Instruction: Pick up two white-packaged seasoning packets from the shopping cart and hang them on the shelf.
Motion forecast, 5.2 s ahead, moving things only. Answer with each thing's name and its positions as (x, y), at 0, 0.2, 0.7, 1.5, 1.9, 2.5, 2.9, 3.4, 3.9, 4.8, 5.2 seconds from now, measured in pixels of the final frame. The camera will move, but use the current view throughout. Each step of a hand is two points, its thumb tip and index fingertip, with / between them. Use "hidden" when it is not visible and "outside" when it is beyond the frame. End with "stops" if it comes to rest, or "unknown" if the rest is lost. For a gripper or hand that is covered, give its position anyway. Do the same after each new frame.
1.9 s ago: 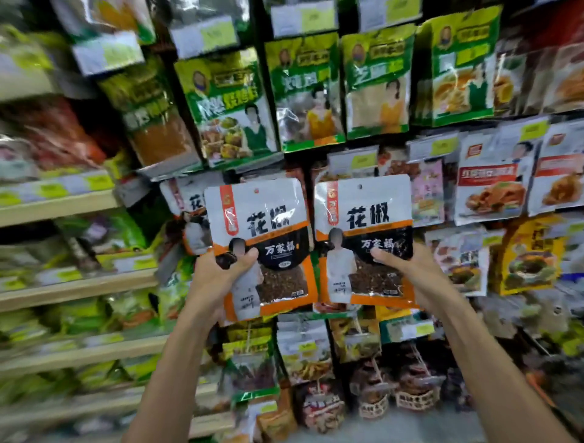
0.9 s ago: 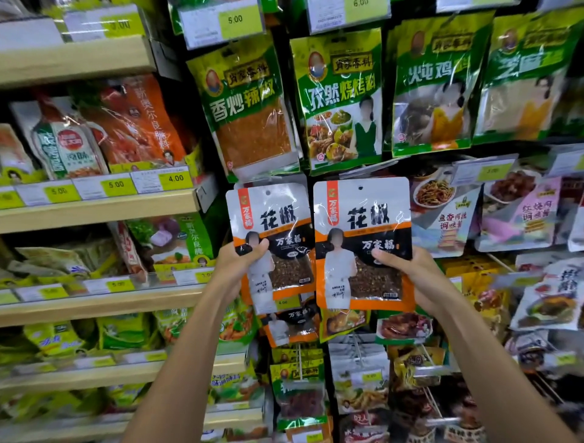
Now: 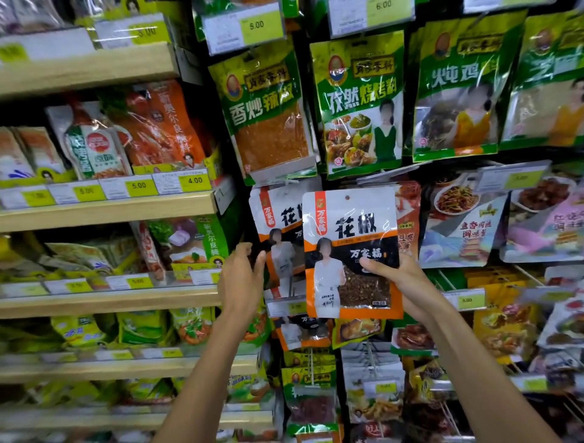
white and orange peppercorn packet: (352, 252) (332, 254) (311, 251) (298, 243) (296, 233) stops
left hand: (260, 248)/(248, 244) (195, 208)/(191, 199) (195, 203)/(189, 193) (195, 202)/(189, 194) (194, 204)/(189, 194) (197, 215)/(193, 199) (352, 326)/(357, 332) outside outside outside outside
right hand: (360, 261)/(355, 251) (337, 263)/(334, 251) (312, 254)/(311, 245) (296, 245)/(304, 237) (295, 234)/(302, 233) (325, 259)/(332, 270) (470, 377)/(457, 383) outside outside outside outside

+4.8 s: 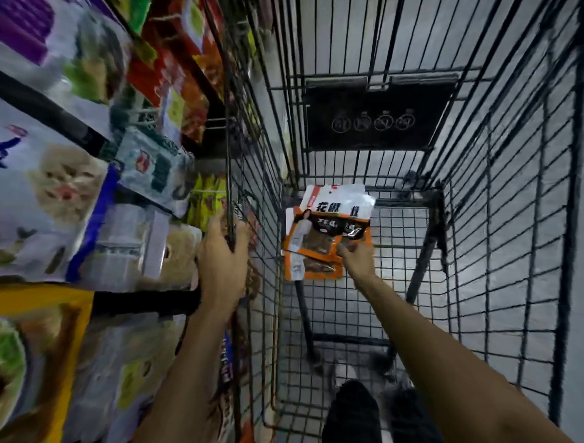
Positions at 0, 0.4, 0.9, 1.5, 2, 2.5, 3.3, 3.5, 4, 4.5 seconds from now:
white and orange peppercorn packet: (324, 222) (322, 222) (343, 206) (246, 189) (251, 187) (279, 247) hidden hidden hidden hidden
white and orange peppercorn packet: (359, 222) (359, 222) (350, 223) (340, 225) (347, 227) (398, 230) hidden hidden hidden hidden
left hand: (240, 219)/(222, 205) (236, 221)/(238, 212) (291, 196)/(266, 175) (254, 199)/(243, 192) (258, 198)/(247, 199) (289, 265)/(270, 236) unknown
right hand: (335, 244)/(336, 251) (324, 238)/(323, 241) (376, 240)/(362, 237) (356, 233)/(356, 238) (351, 242)/(350, 241) (416, 260)/(411, 249) unknown

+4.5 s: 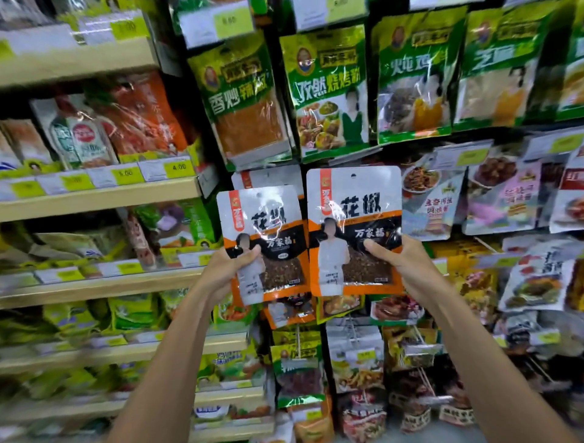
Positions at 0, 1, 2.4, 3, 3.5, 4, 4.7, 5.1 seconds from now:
white and orange peppercorn packet: (265, 245) (269, 219) (242, 194) hidden hidden hidden hidden hidden
white and orange peppercorn packet: (356, 231) (338, 217) (281, 226) (268, 219) (270, 215) (270, 211) hidden hidden
left hand: (262, 251)/(252, 257) (270, 220)/(259, 212) (182, 189)/(175, 179) (182, 188)/(176, 177) (183, 190)/(177, 180) (248, 246)/(246, 238) outside outside
right hand: (363, 240)/(362, 229) (348, 228)/(348, 221) (292, 233)/(295, 224) (275, 223)/(286, 215) (282, 225)/(287, 220) (384, 294)/(378, 297) outside outside

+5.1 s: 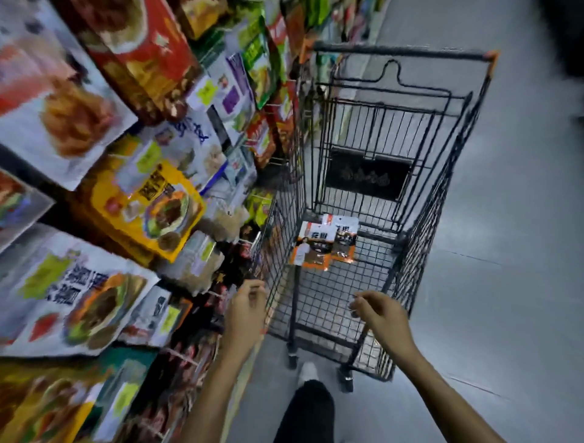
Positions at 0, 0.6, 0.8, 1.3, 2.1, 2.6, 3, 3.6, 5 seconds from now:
white and orange peppercorn packet: (315, 245) (315, 245) (315, 245) (318, 241) (294, 180) (294, 181) (292, 183) (294, 194) hidden
white and orange peppercorn packet: (342, 237) (342, 237) (342, 237) (342, 237) (342, 237) (335, 238) (335, 238) (354, 213) hidden
left hand: (260, 288)/(265, 286) (281, 210)/(273, 202) (275, 208)/(275, 205) (275, 206)/(276, 205) (296, 173)/(292, 173) (296, 177)/(294, 175) (293, 180)/(292, 176) (294, 188)/(292, 181) unknown
right hand: (358, 297)/(351, 300) (327, 248)/(327, 252) (321, 248)/(325, 256) (324, 250)/(324, 252) (344, 224)/(346, 226) (341, 243)/(353, 247) (335, 246)/(345, 251) (354, 223)/(357, 226) unknown

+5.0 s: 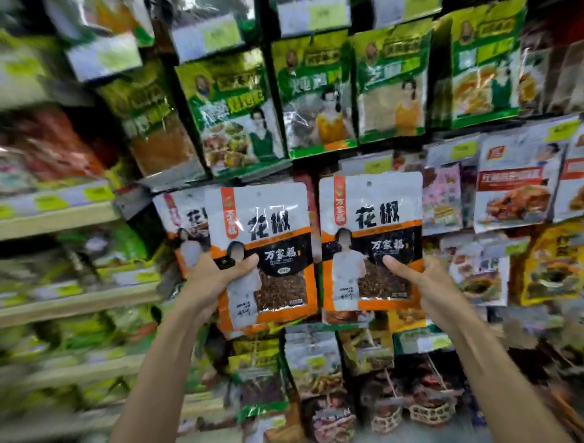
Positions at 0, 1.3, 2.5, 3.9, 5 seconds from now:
white and orange peppercorn packet: (263, 256) (194, 241) (190, 228) hidden hidden
white and orange peppercorn packet: (371, 242) (251, 236) (234, 251) (199, 234) (195, 227)
left hand: (257, 259)/(249, 243) (182, 230)/(194, 229) (168, 233)/(156, 241) (101, 212)/(97, 205) (168, 242)/(157, 227)
right hand: (381, 262)/(418, 279) (258, 249)/(266, 253) (240, 261)/(255, 267) (205, 237)/(226, 229) (225, 244)/(241, 227)

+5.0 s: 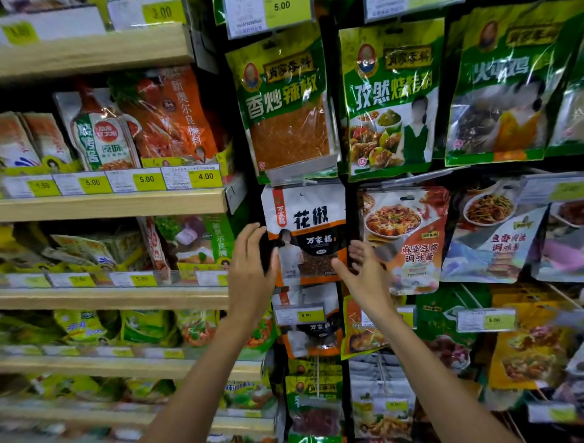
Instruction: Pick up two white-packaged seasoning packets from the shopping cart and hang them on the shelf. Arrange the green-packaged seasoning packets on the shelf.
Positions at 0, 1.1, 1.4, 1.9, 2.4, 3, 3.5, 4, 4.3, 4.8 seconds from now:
left hand: (273, 247)/(262, 227) (293, 218)/(279, 212) (299, 240)/(289, 228) (391, 240)/(357, 214) (385, 229)/(361, 210) (393, 242)/(381, 230) outside outside outside outside
right hand: (332, 258)/(348, 239) (315, 218)/(338, 209) (345, 245)/(359, 227) (400, 249)/(432, 227) (397, 237)/(430, 216) (455, 253)/(462, 240) outside outside outside outside

